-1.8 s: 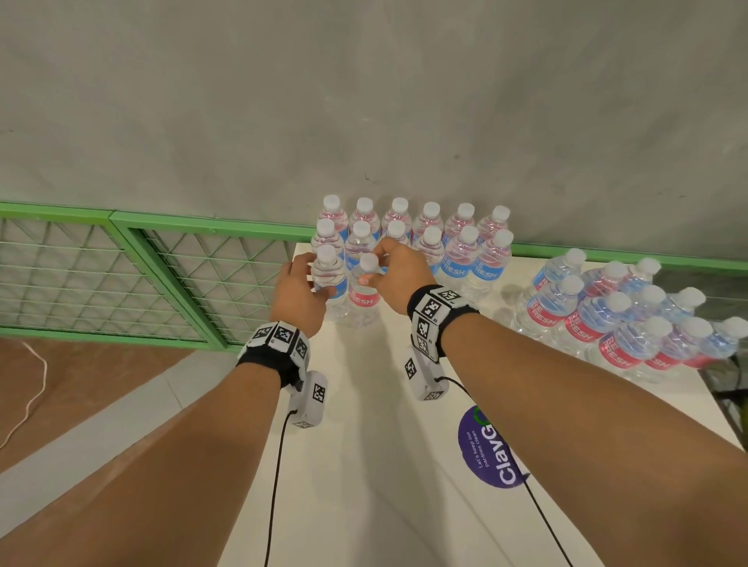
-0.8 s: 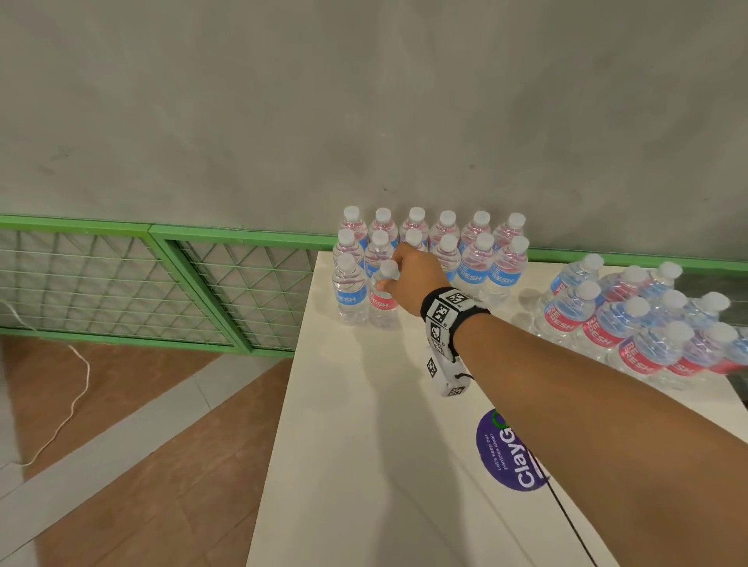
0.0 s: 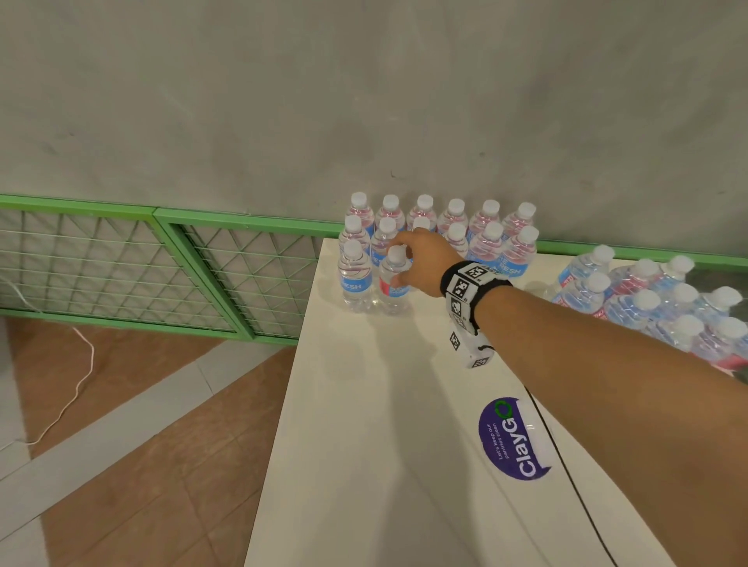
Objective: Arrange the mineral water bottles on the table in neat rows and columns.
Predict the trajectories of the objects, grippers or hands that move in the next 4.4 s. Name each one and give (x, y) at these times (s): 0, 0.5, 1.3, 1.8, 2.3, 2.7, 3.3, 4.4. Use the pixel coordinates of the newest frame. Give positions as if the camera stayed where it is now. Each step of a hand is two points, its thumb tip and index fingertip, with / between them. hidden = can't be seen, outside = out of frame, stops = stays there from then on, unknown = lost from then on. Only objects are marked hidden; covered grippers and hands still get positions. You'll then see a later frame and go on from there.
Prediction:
small clear water bottle: (674, 336) (674, 336) (674, 336) (674, 336) (674, 336) (681, 332) (637, 404) (433, 313)
small clear water bottle: (715, 341) (715, 341) (715, 341) (715, 341) (715, 341) (721, 350) (712, 417) (480, 312)

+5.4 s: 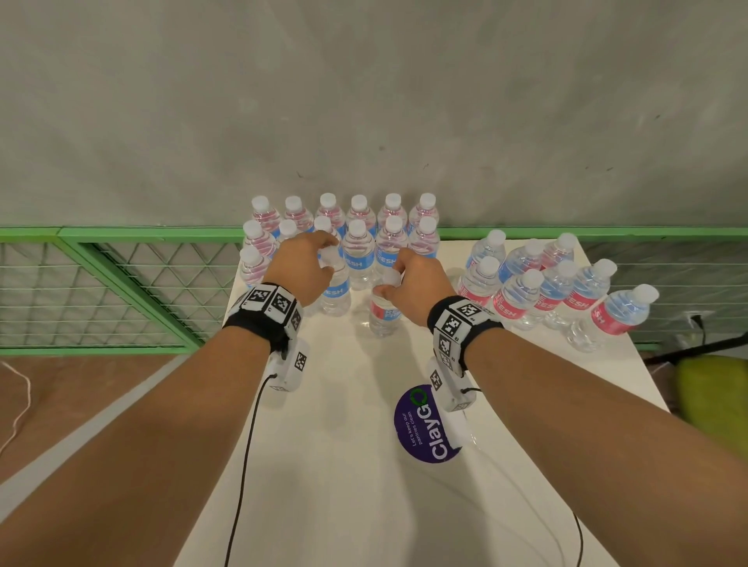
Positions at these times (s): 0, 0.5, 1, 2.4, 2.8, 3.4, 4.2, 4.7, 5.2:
small clear water bottle: (385, 303) (385, 304) hidden hidden hidden (365, 279) stops
small clear water bottle: (517, 298) (517, 298) (517, 298) (517, 298) (517, 298) (517, 298) (529, 314) (438, 358) (398, 297)
small clear water bottle: (615, 314) (615, 314) (615, 314) (615, 314) (615, 314) (615, 314) (606, 322) (506, 383) (427, 299)

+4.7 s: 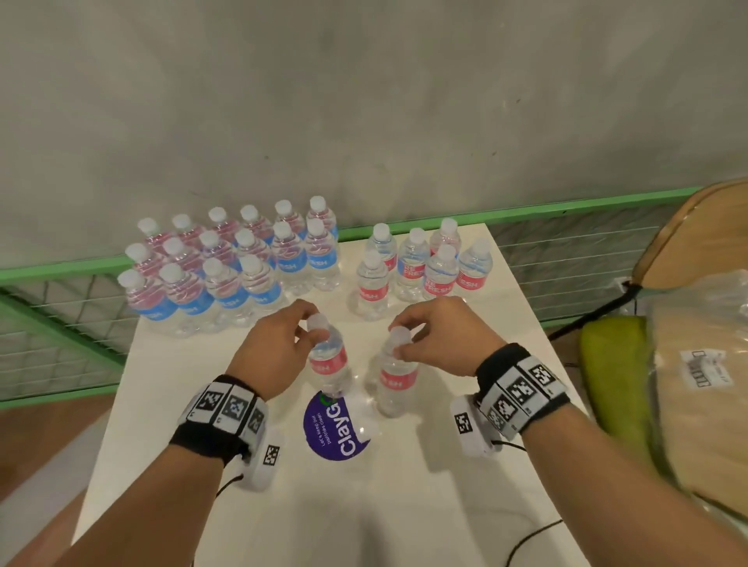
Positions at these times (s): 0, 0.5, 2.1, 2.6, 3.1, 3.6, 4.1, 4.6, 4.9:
small clear water bottle: (328, 355) (293, 301) (296, 286) stops
small clear water bottle: (397, 371) (323, 299) (327, 283) (327, 283) (326, 282) hidden hidden hidden hidden
left hand: (323, 330)/(320, 320) (290, 282)/(279, 269) (293, 261)/(285, 252) (292, 257)/(279, 253) (288, 258)/(281, 240) unknown
right hand: (397, 354)/(392, 332) (322, 280)/(320, 276) (325, 264)/(332, 256) stops

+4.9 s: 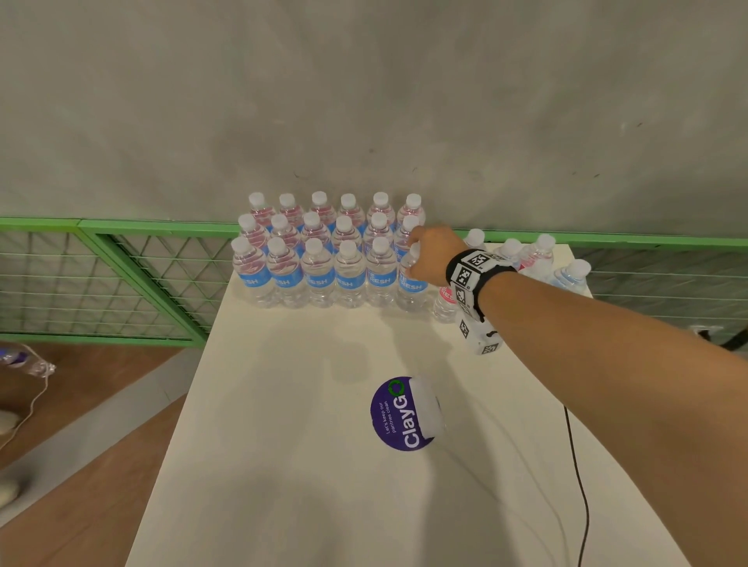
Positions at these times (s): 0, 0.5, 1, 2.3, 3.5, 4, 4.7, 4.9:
small clear water bottle: (536, 271) (536, 271) (536, 271) (551, 313) (228, 307) (234, 296) stops
small clear water bottle: (570, 278) (570, 278) (570, 278) (600, 324) (252, 313) (254, 294) stops

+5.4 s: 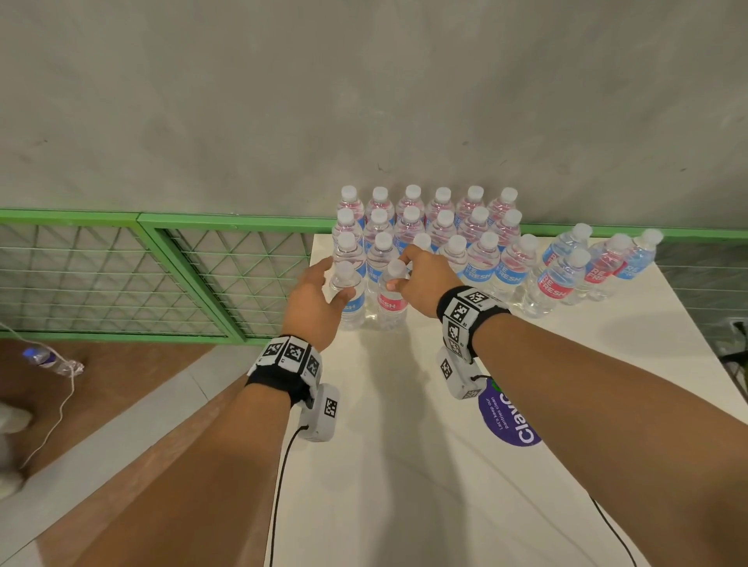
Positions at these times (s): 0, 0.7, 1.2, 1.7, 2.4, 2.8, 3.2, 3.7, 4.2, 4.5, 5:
small clear water bottle: (603, 264) (603, 264) (603, 264) (603, 264) (603, 264) (603, 264) (603, 264) (603, 264) (614, 281) (610, 323) (429, 334)
small clear water bottle: (636, 256) (636, 256) (636, 256) (636, 256) (636, 256) (636, 256) (636, 256) (636, 256) (643, 280) (665, 319) (528, 331)

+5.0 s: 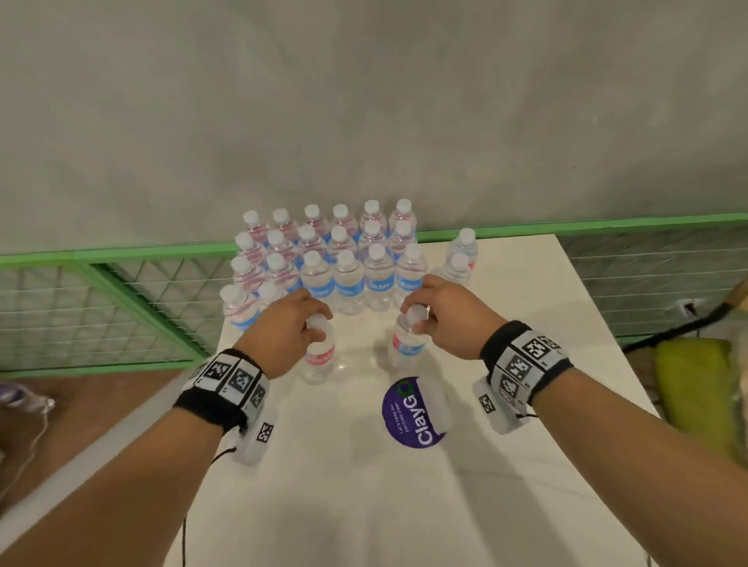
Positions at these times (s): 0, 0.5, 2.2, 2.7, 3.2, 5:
small clear water bottle: (318, 347) (314, 312) stops
small clear water bottle: (408, 337) (353, 313) (352, 312) (353, 312) hidden (343, 306)
left hand: (321, 334)/(328, 316) (301, 300)/(312, 282) (314, 294)/(310, 272) (307, 298)/(302, 272) unknown
right hand: (419, 327)/(404, 313) (349, 300)/(349, 286) stops

